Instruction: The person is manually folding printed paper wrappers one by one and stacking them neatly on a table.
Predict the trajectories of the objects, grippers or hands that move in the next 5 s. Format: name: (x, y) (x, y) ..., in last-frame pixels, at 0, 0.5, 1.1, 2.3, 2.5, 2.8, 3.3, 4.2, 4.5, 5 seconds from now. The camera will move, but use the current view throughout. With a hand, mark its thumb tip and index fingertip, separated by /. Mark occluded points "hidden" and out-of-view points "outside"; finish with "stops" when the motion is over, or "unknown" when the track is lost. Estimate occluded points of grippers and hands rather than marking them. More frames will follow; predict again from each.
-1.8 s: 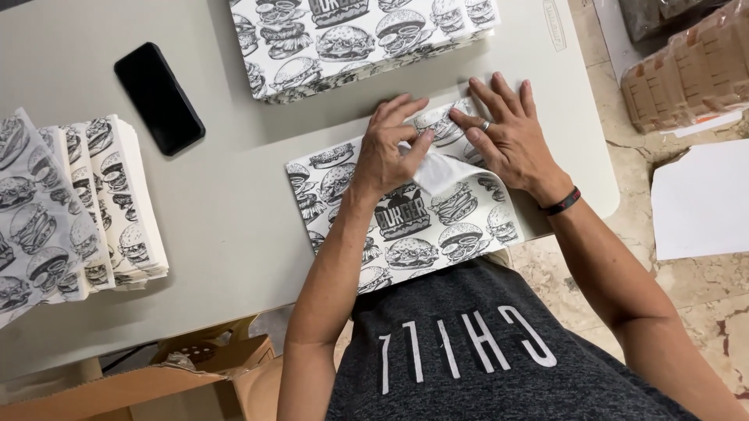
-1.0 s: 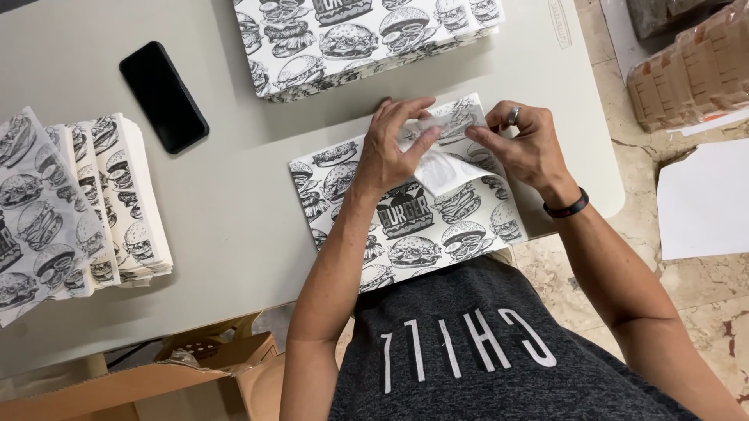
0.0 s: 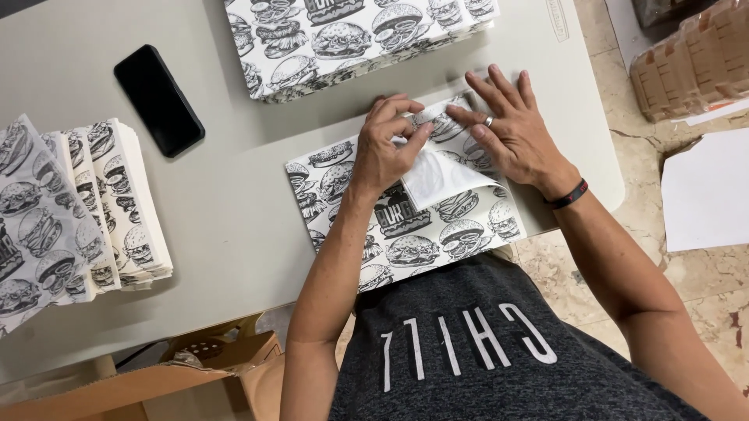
left hand: (427, 128)/(417, 144) (429, 127)/(421, 107) (400, 118)/(418, 139) (428, 126)/(418, 147) (425, 125)/(418, 144) (414, 121)/(412, 121) (425, 124)/(421, 145) (425, 123)/(418, 105) (400, 113)/(420, 134) (391, 108)/(418, 131)
right hand: (476, 128)/(447, 109) (464, 136)/(468, 141) (475, 129)/(457, 104) (475, 126)/(458, 109) (471, 134)/(448, 113) (490, 119)/(472, 91) (474, 127)/(454, 105) (464, 133)/(474, 139) (502, 308)/(459, 300) (488, 363)/(452, 360)

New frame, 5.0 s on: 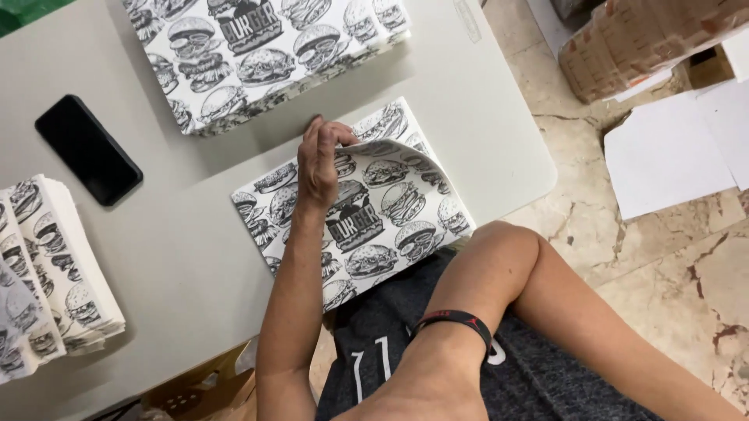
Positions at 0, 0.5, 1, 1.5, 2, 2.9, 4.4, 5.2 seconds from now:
left hand: (323, 128)/(356, 146) (334, 129)/(359, 144) (335, 129)/(353, 162) (352, 129)/(357, 165) (353, 131)/(352, 164) (330, 127)/(350, 159) (358, 134)/(353, 158) (332, 129)/(354, 154)
right hand: (419, 367)/(396, 369) outside/(415, 420) (404, 132)/(391, 111) (401, 133)/(383, 115) (406, 139)/(407, 116) (406, 131)/(397, 110) (418, 126)/(412, 100) (410, 130)/(398, 110)

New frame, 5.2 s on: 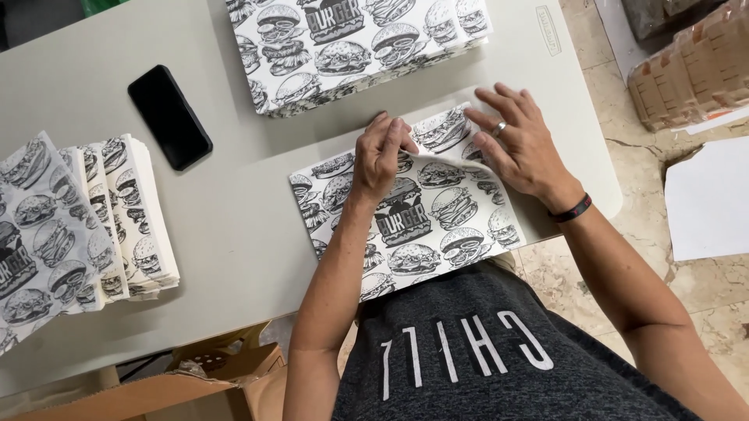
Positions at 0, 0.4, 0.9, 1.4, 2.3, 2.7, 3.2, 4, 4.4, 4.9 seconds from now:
left hand: (398, 125)/(413, 151) (426, 132)/(415, 159) (411, 133)/(408, 136) (418, 134)/(415, 153) (418, 135)/(413, 155) (417, 134)/(406, 159) (411, 125)/(406, 147) (420, 133)/(412, 160) (417, 133)/(418, 140) (412, 129)/(412, 157)
right hand: (475, 135)/(464, 114) (466, 138)/(451, 117) (491, 121)/(467, 105) (469, 132)/(447, 117) (470, 129)/(448, 116) (479, 137)/(478, 107) (470, 151)/(469, 169) (471, 134)/(452, 117) (475, 135)/(453, 112) (475, 129)/(458, 108)

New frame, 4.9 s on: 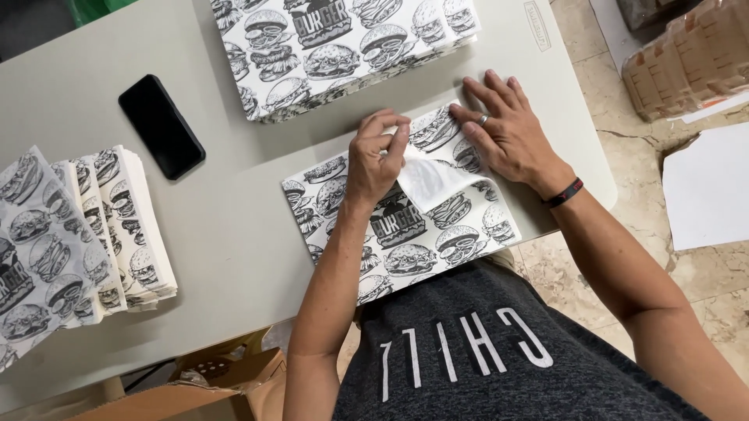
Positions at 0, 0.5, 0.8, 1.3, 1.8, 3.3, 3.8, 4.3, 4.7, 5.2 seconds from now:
left hand: (404, 131)/(405, 158) (410, 135)/(410, 145) (408, 135)/(401, 156) (387, 125)/(408, 143) (411, 130)/(418, 129) (416, 131)/(410, 163) (406, 129)/(408, 167) (421, 135)/(413, 164) (420, 135)/(414, 164) (410, 131)/(412, 147)
right hand: (467, 129)/(449, 107) (465, 133)/(442, 117) (481, 118)/(461, 102) (466, 142)/(456, 166) (463, 136)/(452, 109) (463, 153)/(466, 107) (477, 142)/(459, 124) (460, 143)/(450, 122) (459, 150)/(445, 132) (480, 129)/(466, 112)

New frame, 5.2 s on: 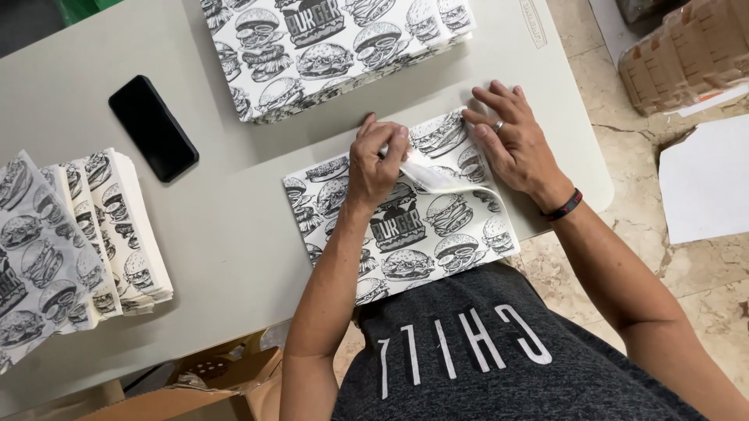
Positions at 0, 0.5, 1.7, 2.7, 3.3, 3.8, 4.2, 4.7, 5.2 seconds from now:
left hand: (406, 131)/(408, 147) (409, 140)/(409, 162) (411, 133)/(406, 158) (412, 129)/(407, 148) (416, 134)/(409, 161) (415, 136)/(407, 162) (416, 135)/(409, 162) (411, 127)/(409, 154) (420, 133)/(412, 160)
right hand: (477, 129)/(462, 111) (465, 138)/(451, 127) (482, 123)/(458, 105) (485, 121)/(463, 105) (464, 136)/(448, 120) (479, 133)/(473, 110) (467, 144)/(467, 148) (479, 129)/(469, 112) (469, 136)/(458, 119)

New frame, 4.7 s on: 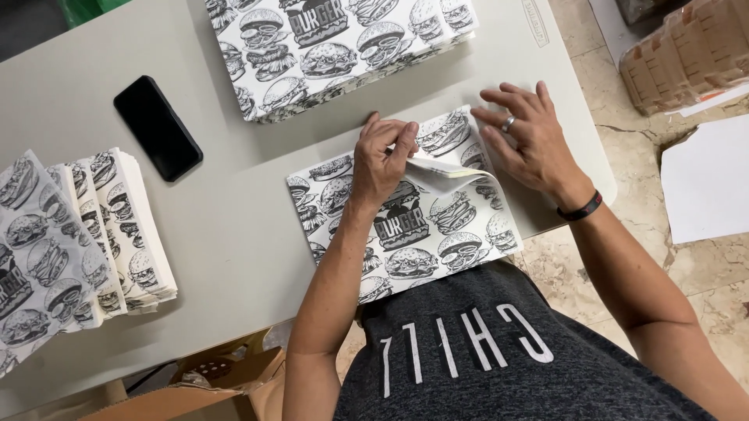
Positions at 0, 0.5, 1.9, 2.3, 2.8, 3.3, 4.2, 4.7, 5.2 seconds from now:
left hand: (414, 126)/(412, 153) (424, 132)/(415, 159) (407, 124)/(414, 153) (405, 124)/(412, 161) (411, 124)/(423, 128) (410, 125)/(415, 153) (397, 124)/(410, 159) (414, 127)/(409, 163) (412, 128)/(408, 155)
right hand: (482, 127)/(472, 111) (473, 135)/(461, 118) (480, 147)/(464, 156) (469, 141)/(459, 114) (468, 141)/(455, 122) (470, 144)/(450, 125) (475, 136)/(466, 110) (462, 141)/(451, 118) (465, 149)/(465, 140)

